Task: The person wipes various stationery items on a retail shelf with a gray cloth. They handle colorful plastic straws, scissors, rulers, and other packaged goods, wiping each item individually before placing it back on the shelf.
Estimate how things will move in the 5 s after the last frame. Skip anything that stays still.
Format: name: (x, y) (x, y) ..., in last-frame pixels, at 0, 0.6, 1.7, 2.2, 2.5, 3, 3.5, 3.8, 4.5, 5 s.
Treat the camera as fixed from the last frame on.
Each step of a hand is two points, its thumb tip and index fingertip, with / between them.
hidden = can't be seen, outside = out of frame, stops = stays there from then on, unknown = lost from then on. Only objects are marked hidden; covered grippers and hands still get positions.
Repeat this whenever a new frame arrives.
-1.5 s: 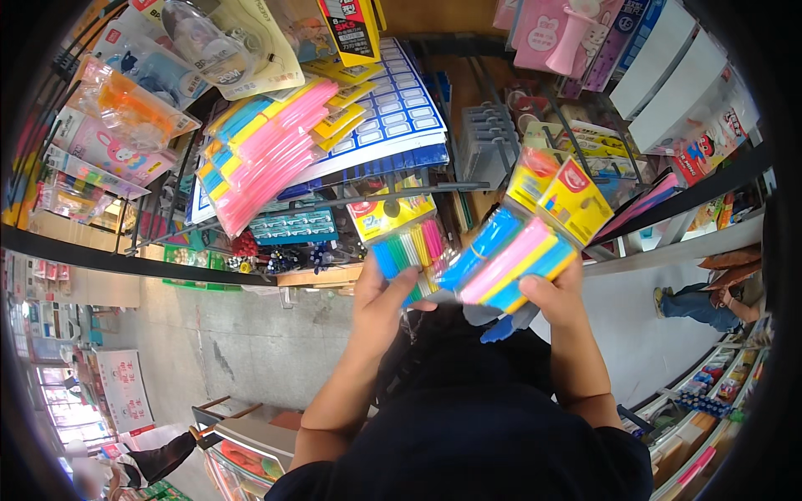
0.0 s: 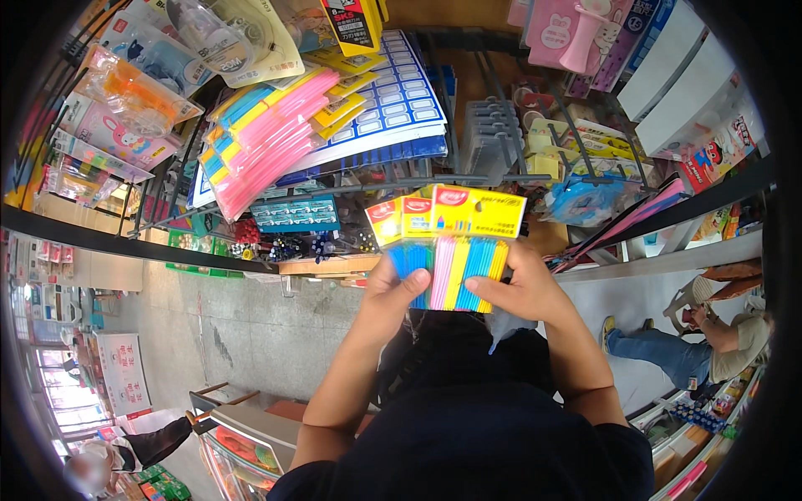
bunch of colorful plastic straw packs: (454, 248) (510, 237) (484, 252) (463, 256) (494, 215) outside outside outside outside outside
gray cloth: (506, 326) (488, 327) (507, 339) (520, 337) (531, 335) (563, 219) (560, 185) (559, 188) (573, 176) (583, 170)
left hand: (425, 274)/(424, 241) (463, 293)/(451, 253) (398, 298)/(394, 261) (415, 281)/(389, 219) (479, 300)/(412, 178) outside outside outside outside outside
right hand: (470, 286)/(467, 257) (492, 278)/(500, 237) (482, 291)/(468, 263) (463, 308)/(443, 268) (486, 291)/(466, 234) (497, 99)/(451, 12) (469, 42)/outside (475, 49)/outside (484, 17)/outside (497, 12)/outside

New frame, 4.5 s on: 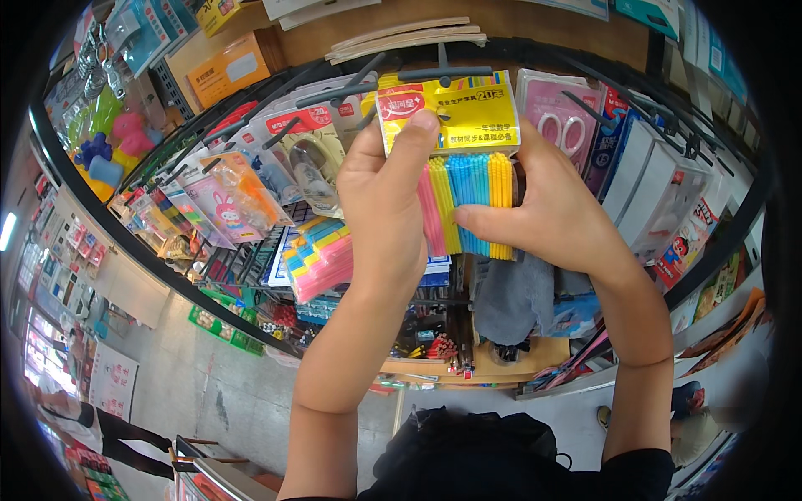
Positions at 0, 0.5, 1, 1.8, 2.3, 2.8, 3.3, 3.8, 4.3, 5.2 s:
bunch of colorful plastic straw packs: (454, 165) (459, 161) (452, 162) (469, 153) (464, 119) (444, 121) (446, 120) (447, 118) (449, 118) (444, 125)
stack of pink, yellow and blue straw packs: (321, 257) (321, 257) (321, 257) (321, 257) (321, 257) (321, 257) (348, 251) (354, 245) (342, 254) (338, 274)
gray cloth: (514, 298) (520, 294) (518, 295) (517, 280) (516, 263) (507, 256) (510, 240) (504, 235) (508, 238) (466, 340)
left hand: (420, 116)/(427, 107) (427, 116)/(432, 113) (402, 155)/(386, 137) (437, 125)/(432, 95) (488, 185)/(476, 126) (491, 239)/(482, 172) (351, 269)/(335, 225) (345, 259)/(335, 220) (334, 285)/(325, 224) (313, 315)/(324, 257)
right hand: (468, 212)/(481, 147) (474, 209)/(476, 143) (471, 210)/(468, 146) (462, 190)/(470, 133) (468, 151)/(488, 100) (469, 135)/(483, 96) (472, 125)/(477, 101) (472, 113)/(477, 91) (477, 117)/(478, 87) (467, 324)/(456, 287)

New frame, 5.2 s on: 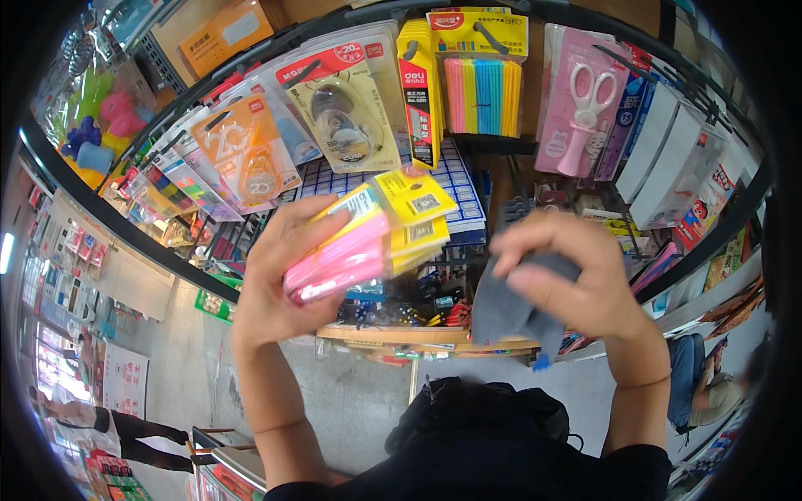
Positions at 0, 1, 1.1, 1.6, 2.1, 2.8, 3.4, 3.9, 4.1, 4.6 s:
stack of pink, yellow and blue straw packs: (366, 235) (465, 197) (468, 166) (444, 146) (450, 152) (479, 159) (509, 100) (508, 86) (515, 79) (511, 69)
pack of neon sticky index tabs: hidden (490, 265) (473, 230) (435, 195) (441, 196) (465, 210) (502, 157) (514, 146) (518, 146) (512, 134)
gray cloth: (516, 301) (497, 355) (509, 323) (518, 289) (519, 289) (533, 291) (565, 262) (569, 254) (573, 251) (572, 236)
left hand: (336, 285)/(348, 217) (429, 313)/(392, 221) (430, 268)/(377, 188) (445, 230)/(412, 185) (443, 229)/(398, 167) (435, 145)/(405, 89) (485, 69)/(476, 56) (467, 60)/(442, 40) (462, 63)/(441, 48) (498, 84)/(470, 45)
right hand: (516, 282)/(502, 242) (457, 318)/(454, 238) (458, 281)/(466, 188) (448, 234)/(461, 153) (455, 236)/(446, 171) (475, 241)/(464, 169) (508, 192)/(501, 109) (514, 192)/(495, 136) (514, 188)/(495, 128) (516, 159)/(494, 102)

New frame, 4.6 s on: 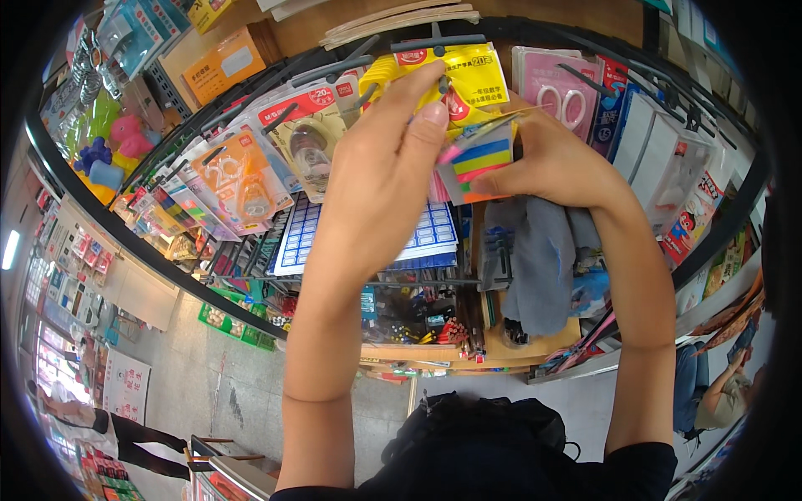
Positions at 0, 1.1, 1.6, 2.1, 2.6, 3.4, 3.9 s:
stack of pink, yellow and blue straw packs: (466, 100) (450, 76) (449, 72) (446, 75) (448, 84) (448, 90) (447, 70)
pack of neon sticky index tabs: (479, 160) (457, 141) (453, 147) (457, 159) (462, 167) (466, 184) (460, 163)
gray cloth: (539, 257) (535, 265) (528, 271) (524, 265) (521, 261) (521, 267) (518, 257)
left hand: (449, 118)/(429, 81) (421, 109)/(402, 109) (412, 112)/(406, 127) (416, 121)/(407, 139) (426, 129)/(400, 132) (426, 141)/(411, 128) (415, 105)/(399, 97)
right hand: (480, 186)/(462, 130) (459, 191)/(461, 126) (461, 199)/(463, 126) (477, 145)/(510, 85) (480, 143)/(483, 108) (481, 150)/(486, 132) (472, 126)/(478, 103)

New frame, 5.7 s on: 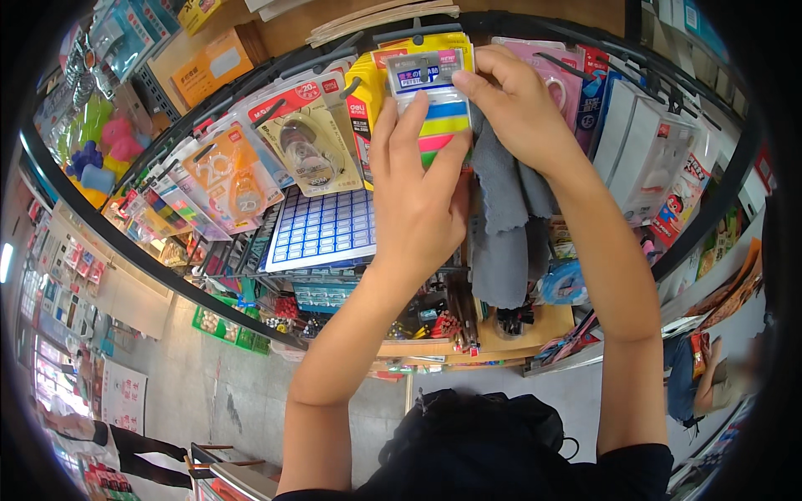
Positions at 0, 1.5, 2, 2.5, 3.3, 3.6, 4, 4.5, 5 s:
stack of pink, yellow and blue straw packs: (424, 53) (415, 112) stops
pack of neon sticky index tabs: (432, 106) (410, 126) stops
gray cloth: (504, 213) (586, 254) (575, 267) (582, 278) (608, 292) (525, 337) (525, 372) (502, 366) (539, 379)
white scissors in pink bunny package: (551, 78) (551, 78) (540, 120) (554, 142) (552, 287) (525, 342) (516, 344) (519, 336) (504, 355)
left hand: (444, 179)/(470, 135) (519, 219)/(519, 166) (526, 193)/(495, 142) (562, 152)/(539, 134) (536, 320)/(521, 290) (516, 372)/(512, 343) (489, 360)/(498, 326) (474, 367)/(509, 330) (484, 366)/(500, 341)
right hand: (456, 79)/(460, 75) (593, 157)/(587, 121) (570, 183)/(563, 141) (585, 206)/(575, 164) (628, 274)/(639, 254) (532, 342)/(531, 324) (524, 379)/(529, 367) (506, 376)/(513, 364) (529, 336)/(538, 324)

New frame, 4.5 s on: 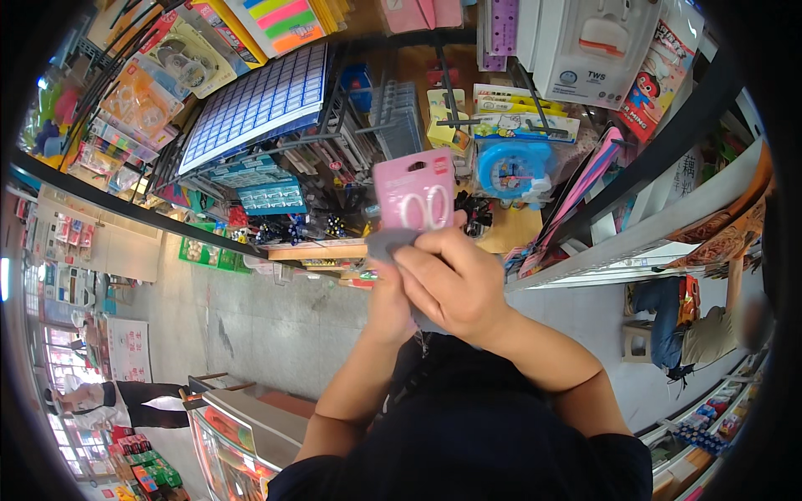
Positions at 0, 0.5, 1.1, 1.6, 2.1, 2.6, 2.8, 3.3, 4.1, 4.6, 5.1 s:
gray cloth: (401, 257) (452, 280) (458, 251) (470, 234) (492, 227) (503, 234) (507, 232) (518, 226) (415, 230) (509, 279) (471, 244)
white scissors in pink bunny package: (416, 219) (403, 243) (264, 172) (269, 107) stops
pink scissors on white card: (422, 13) (422, 13) (422, 13) (422, 13) outside outside outside (445, 94) (443, 202) (440, 207) (427, 218)
left hand: (368, 255)/(431, 220) (386, 256)/(419, 231) (240, 157)/(220, 142) (247, 140)/(236, 124) (418, 6)/outside outside outside (381, 110)/(379, 105) (409, 228)/(412, 218) (402, 233)/(423, 204) (408, 224)/(414, 213)
right hand: (411, 272)/(410, 254) (442, 223)/(447, 207) (452, 234)/(455, 219) (475, 222)/(481, 203) (502, 211)/(509, 190) (513, 214)/(521, 197) unknown

